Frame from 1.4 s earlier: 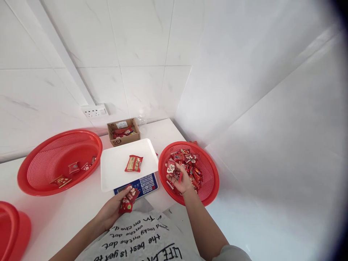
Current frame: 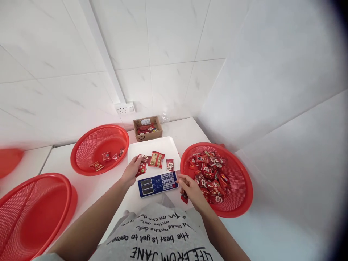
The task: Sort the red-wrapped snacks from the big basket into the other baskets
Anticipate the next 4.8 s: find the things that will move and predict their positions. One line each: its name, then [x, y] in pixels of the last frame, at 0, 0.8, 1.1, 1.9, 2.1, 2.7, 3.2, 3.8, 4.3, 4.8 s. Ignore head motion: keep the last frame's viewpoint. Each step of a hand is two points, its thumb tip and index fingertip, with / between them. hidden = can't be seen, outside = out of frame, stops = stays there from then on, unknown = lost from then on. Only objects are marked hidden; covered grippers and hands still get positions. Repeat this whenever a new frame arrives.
bunch of red snack packets: [141, 167] [160, 195] [162, 195] [151, 191] [151, 191] [152, 189] [150, 190] [152, 191] [150, 190] [166, 186]
left hand: [143, 156]/[144, 157] [164, 184]/[166, 179] [168, 186]/[170, 185] [155, 180]/[156, 181] [156, 181]/[156, 181] [156, 179]/[157, 179] [154, 180]/[155, 181] [156, 181]/[157, 181] [155, 180]/[155, 180] [169, 173]/[172, 174]
right hand: [178, 180]/[177, 177] [165, 189]/[163, 175] [171, 183]/[170, 166] [198, 176]/[195, 175] [199, 165]/[200, 157] [195, 171]/[194, 169] [199, 165]/[201, 163] [206, 168]/[204, 162] [201, 166]/[201, 164] [202, 166]/[201, 172]

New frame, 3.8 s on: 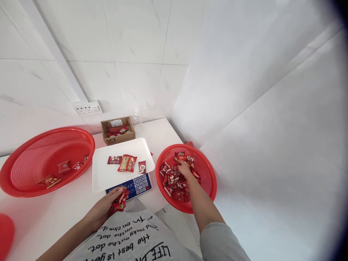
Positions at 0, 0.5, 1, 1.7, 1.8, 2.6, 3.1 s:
bunch of red snack packets: [120, 201] [118, 199] [132, 193] [128, 246] [128, 245] [115, 207] [121, 203]
small red and white candy: hidden hidden [165, 168] [153, 208] [152, 207] [136, 181] [121, 176]
left hand: [125, 188]/[126, 187] [123, 188]/[125, 187] [135, 178]/[140, 179] [146, 215]/[151, 232] [146, 214]/[151, 232] [121, 189]/[124, 198] [124, 194]/[127, 187]
right hand: [178, 165]/[176, 161] [173, 164]/[173, 162] [167, 166]/[166, 172] [156, 198]/[161, 209] [155, 196]/[159, 208] [133, 180]/[137, 187] [129, 184]/[126, 184]

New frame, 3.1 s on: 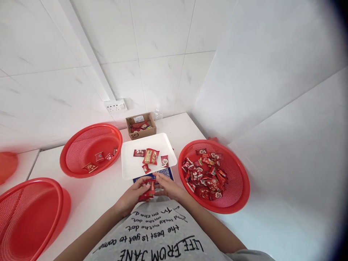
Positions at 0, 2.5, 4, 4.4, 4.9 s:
bunch of red snack packets: [148, 191] [190, 213] hidden [187, 187] [188, 184]
red plastic basket: [91, 150] [59, 159] [75, 156] stops
left hand: [151, 184]/[153, 178] [53, 191]/[74, 174] [135, 157]/[139, 155] [139, 170]/[146, 167] [145, 172]/[148, 170]
right hand: [155, 176]/[151, 176] [190, 202]/[195, 201] unknown

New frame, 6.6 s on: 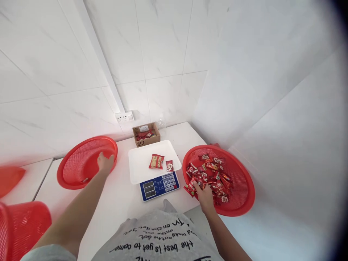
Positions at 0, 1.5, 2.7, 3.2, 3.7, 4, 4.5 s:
bunch of red snack packets: [192, 188] [192, 187] [192, 188] [176, 189] [165, 195] [168, 200] [156, 194]
left hand: [120, 154]/[115, 149] [154, 168]/[163, 163] [123, 159]/[121, 157] [179, 191]/[180, 182] [171, 187]/[168, 188] [178, 197]/[175, 197] [160, 186]/[159, 183]
right hand: [194, 180]/[196, 180] [193, 179]/[195, 181] [193, 179]/[195, 180] [177, 184]/[178, 181] [171, 192]/[173, 183] [167, 206]/[167, 182] [205, 169]/[206, 166]

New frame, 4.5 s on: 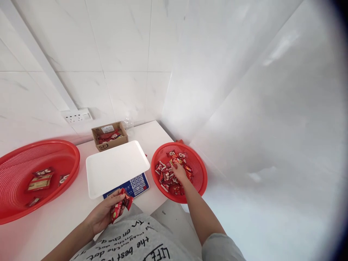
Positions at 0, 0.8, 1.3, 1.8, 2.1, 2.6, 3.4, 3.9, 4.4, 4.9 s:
bunch of red snack packets: [120, 206] [121, 199] [119, 200] [121, 201] [121, 204] [118, 205] [113, 208] [114, 209] [114, 216] [113, 222]
orange-red snack packet: hidden hidden hidden [175, 163] [181, 164] [186, 170] [161, 176] [139, 181] [135, 194] [134, 196]
left hand: [126, 195]/[124, 192] [125, 189]/[126, 186] [122, 190]/[124, 187] [124, 191]/[126, 188] [123, 193]/[125, 190] [120, 195]/[123, 192] [115, 196]/[118, 194] [126, 180]/[131, 193] [131, 194]/[129, 201] [128, 194]/[127, 206]
right hand: [172, 166]/[172, 162] [174, 171]/[174, 172] [176, 168]/[181, 159] [176, 163]/[176, 160] [183, 164]/[181, 163] [186, 168]/[185, 167] unknown

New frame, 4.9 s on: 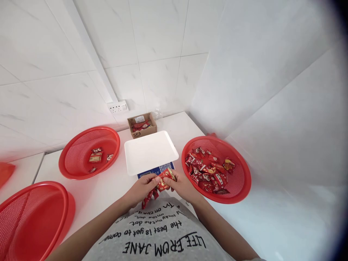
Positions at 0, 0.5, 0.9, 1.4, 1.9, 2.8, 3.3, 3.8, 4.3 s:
bunch of red snack packets: [150, 196] [142, 184] [144, 189] [146, 190] [146, 190] [146, 189] stops
orange-red snack packet: [165, 179] [162, 162] [149, 156] stops
small red packet with white logo: hidden hidden hidden hidden hidden hidden hidden [210, 160] [184, 159]
left hand: [162, 176]/[160, 186] [145, 170]/[147, 173] [149, 174]/[149, 177] [152, 177]/[152, 179] [150, 177]/[151, 180] [151, 176]/[151, 180] stops
right hand: [163, 178]/[163, 179] [163, 162]/[162, 161] [164, 171]/[161, 168] [196, 173]/[192, 164] [207, 174]/[210, 163] [215, 162]/[214, 159] [207, 167]/[203, 161] [208, 159]/[206, 158] [180, 160]/[181, 161]

